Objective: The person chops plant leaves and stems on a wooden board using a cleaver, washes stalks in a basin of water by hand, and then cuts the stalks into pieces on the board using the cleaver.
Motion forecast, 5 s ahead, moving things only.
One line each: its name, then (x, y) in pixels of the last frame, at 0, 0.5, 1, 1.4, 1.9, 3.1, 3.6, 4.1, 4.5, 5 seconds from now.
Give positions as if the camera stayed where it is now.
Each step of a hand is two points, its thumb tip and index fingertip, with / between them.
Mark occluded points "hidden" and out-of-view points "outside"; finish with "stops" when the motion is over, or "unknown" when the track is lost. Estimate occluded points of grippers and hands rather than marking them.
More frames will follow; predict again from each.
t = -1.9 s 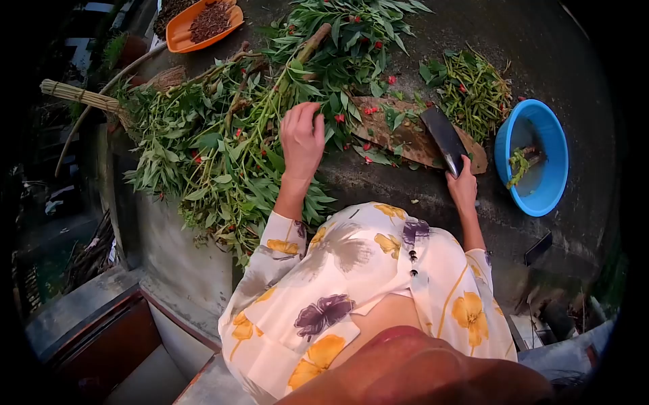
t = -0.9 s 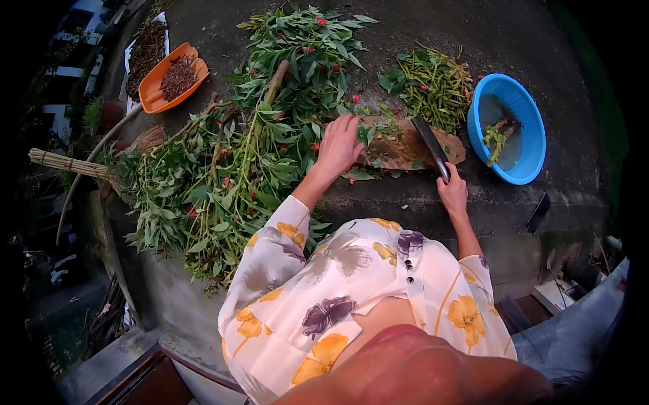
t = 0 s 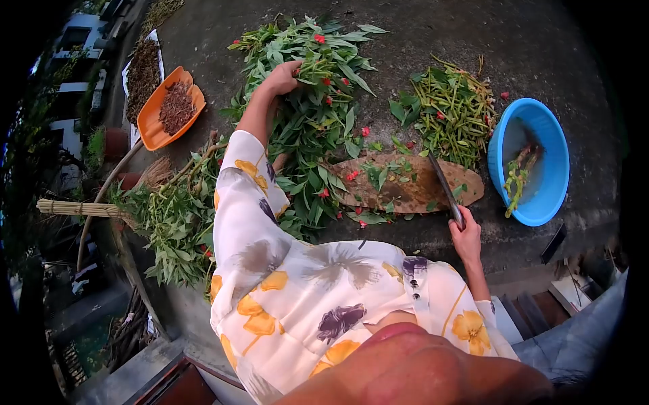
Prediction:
steel cleaver: (444, 185) (448, 194) (436, 181) (407, 172) (405, 177) (388, 169) (383, 190) (383, 199) (383, 201) (377, 189)
bunch of leafy stems with red flowers: (312, 83) (269, 61) (381, 205) (381, 198) (364, 198) (341, 209) (347, 218) (331, 203) (326, 190) (327, 199)
left hand: (300, 78)/(307, 63) (269, 70)/(253, 49) (386, 198)/(363, 164) (378, 185)/(373, 175) (377, 199)/(362, 181) (373, 189)/(362, 174) (374, 209)/(345, 189) (367, 208)/(346, 187) (365, 212)/(345, 187) (354, 211)/(346, 187)
right hand: (453, 218)/(457, 206) (456, 218)/(459, 207) (442, 210)/(446, 206) (420, 203)/(423, 193) (415, 215)/(423, 210) (412, 199)/(417, 198) (416, 226)/(418, 219) (411, 228)/(414, 222) (411, 231)/(414, 223) (400, 211)/(406, 208)

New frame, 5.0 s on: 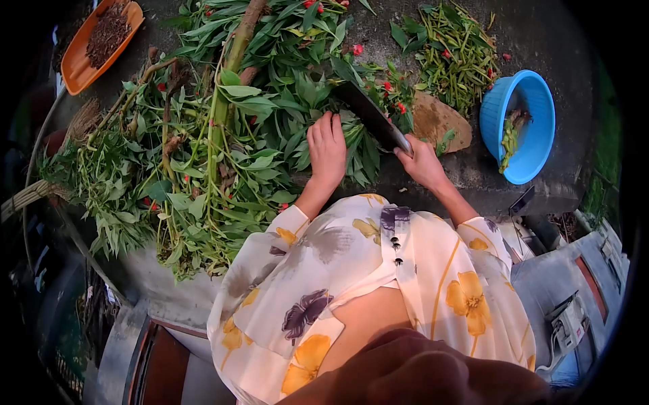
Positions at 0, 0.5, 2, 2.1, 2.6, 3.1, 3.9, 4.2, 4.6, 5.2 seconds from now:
steel cleaver: (371, 115) (401, 117) (356, 110) (359, 106) (424, 128) (389, 127) (382, 119) (384, 124) (357, 121) (360, 128)
bunch of leafy stems with red flowers: (330, 127) (346, 120) (334, 113) (336, 112) (356, 106) (351, 112) (348, 119) (354, 115) (357, 104) (366, 102)
left hand: (338, 139)/(334, 109) (347, 136)/(310, 99) (331, 130)/(327, 110) (332, 126)/(324, 106) (367, 144)/(341, 96) (315, 114)/(312, 108) (320, 123)/(318, 115) (323, 116)/(313, 111) (311, 117)/(304, 115) (329, 119)/(324, 115)
right hand: (399, 145)/(404, 141) (421, 164)/(426, 159) (383, 142)/(387, 138) (385, 142)/(390, 140) (432, 175)/(437, 178) (415, 162)/(418, 160) (405, 157)/(411, 157) (402, 168)/(406, 164) (384, 157)/(388, 154) (391, 159)/(395, 155)

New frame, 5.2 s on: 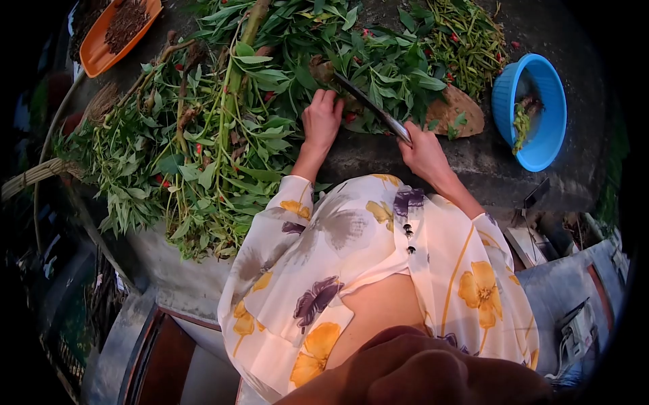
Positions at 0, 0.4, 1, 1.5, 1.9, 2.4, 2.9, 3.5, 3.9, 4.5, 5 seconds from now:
steel cleaver: (370, 106) (364, 100) (386, 107) (457, 98) (416, 75) outside hidden (430, 38) (429, 51) (438, 62) (429, 65)
bunch of leafy stems with red flowers: (375, 83) (378, 78) (394, 78) (411, 70) (391, 58) outside outside outside hidden hidden hidden
left hand: (340, 99)/(335, 94) (340, 100)/(338, 95) (335, 93)/(334, 83) (407, 99)/(392, 40) (391, 76)/(401, 33) outside outside outside outside outside (322, 0)/outside
right hand: (401, 137)/(405, 133) (398, 134)/(399, 129) (418, 149)/(423, 147) (460, 134)/(462, 132) (423, 124)/(424, 120) (434, 31)/(432, 32) outside (437, 77)/(441, 82) (431, 87)/(436, 92) (442, 101)/(445, 107) (435, 104)/(435, 107)

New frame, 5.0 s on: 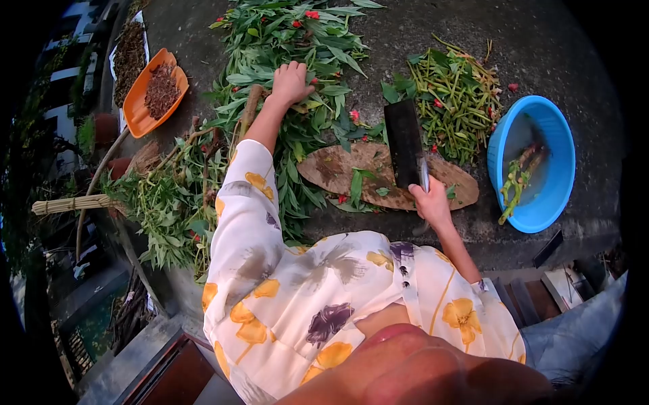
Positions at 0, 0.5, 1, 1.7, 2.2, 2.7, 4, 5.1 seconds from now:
steel cleaver: (406, 144) (403, 150) (409, 146) (404, 153) (403, 155) (404, 152) (418, 179) (422, 178)
bunch of leafy stems with red flowers: (302, 96) (298, 81) (297, 75) (292, 86) (307, 150) (298, 132) (319, 183) (323, 176)
left hand: (312, 85)/(301, 60) (297, 58)/(288, 50) (292, 51)/(287, 53) (280, 56)/(274, 47) (319, 128)/(312, 118) (312, 108)/(287, 95) (338, 184)/(337, 169) (344, 177)/(330, 164)
right hand: (411, 183)/(412, 185) (410, 190)/(412, 192) (415, 186)/(416, 188) (408, 191)/(412, 195) (408, 192)/(416, 197) (407, 188)/(415, 190) (426, 212)/(437, 199) (435, 210)/(442, 196)

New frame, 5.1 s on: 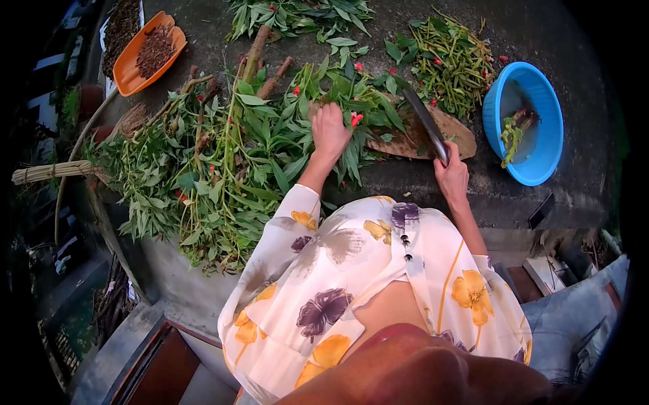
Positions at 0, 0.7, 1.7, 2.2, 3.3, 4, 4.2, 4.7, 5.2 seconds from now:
steel cleaver: (426, 123) (395, 98) (407, 89) (411, 103) (427, 119) (423, 119) (425, 117) (454, 138) (437, 129)
bunch of leafy stems with red flowers: (322, 127) (334, 128) (335, 136) (343, 142) stops
small handful of leafy sprigs: (302, 91) (302, 91) (302, 91) (308, 85) (308, 108) (322, 116) (305, 103) (419, 134) hidden
left hand: (348, 122)/(334, 108) (359, 124)/(354, 106) (372, 125)/(355, 102) (310, 79)/(293, 76) (314, 69)/(323, 65) (312, 90)/(309, 84) (292, 81)/(293, 77) (413, 133)/(406, 119) (342, 99)/(339, 89)
right hand: (440, 154)/(446, 141) (416, 134)/(420, 130) (430, 126)/(433, 124) (423, 140)/(427, 139) (437, 153)/(441, 152) (434, 154)/(438, 152) (435, 157)/(439, 154) (456, 170)/(459, 172) (444, 166)/(448, 166)

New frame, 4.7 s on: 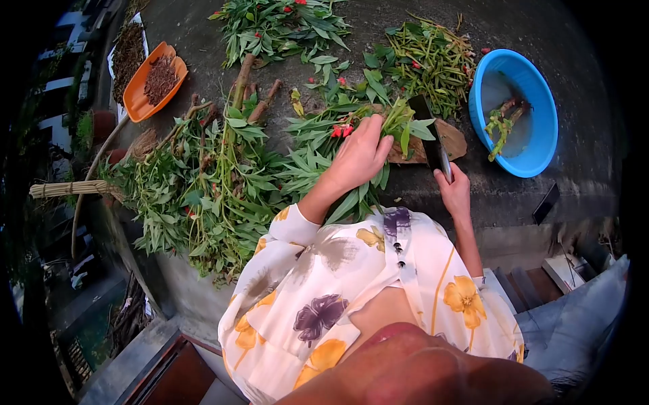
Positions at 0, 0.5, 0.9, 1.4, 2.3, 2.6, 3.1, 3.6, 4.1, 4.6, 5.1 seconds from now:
steel cleaver: (430, 135) (409, 129) (384, 125) (375, 115) (352, 124) (341, 118) (330, 107) (332, 97) (337, 121) (327, 114) (315, 103)
left hand: (377, 136)/(368, 124) (316, 116)/(313, 106) (310, 120)/(307, 111) (352, 156)/(318, 116) (342, 146)/(324, 124) (341, 148)/(324, 124) (338, 143)/(318, 124) (346, 128)/(307, 104) (331, 148)/(304, 128) (325, 147)/(306, 127) (324, 148)/(307, 128)
right hand: (436, 167)/(441, 168) (421, 165)/(426, 164) (401, 158)/(408, 157) (389, 145)/(393, 143) (390, 146)/(387, 135) (376, 134)/(373, 125) (365, 110)/(360, 103) (368, 124)/(372, 117) (376, 142)/(375, 134) (366, 126)/(361, 120) (349, 91)/(344, 86)

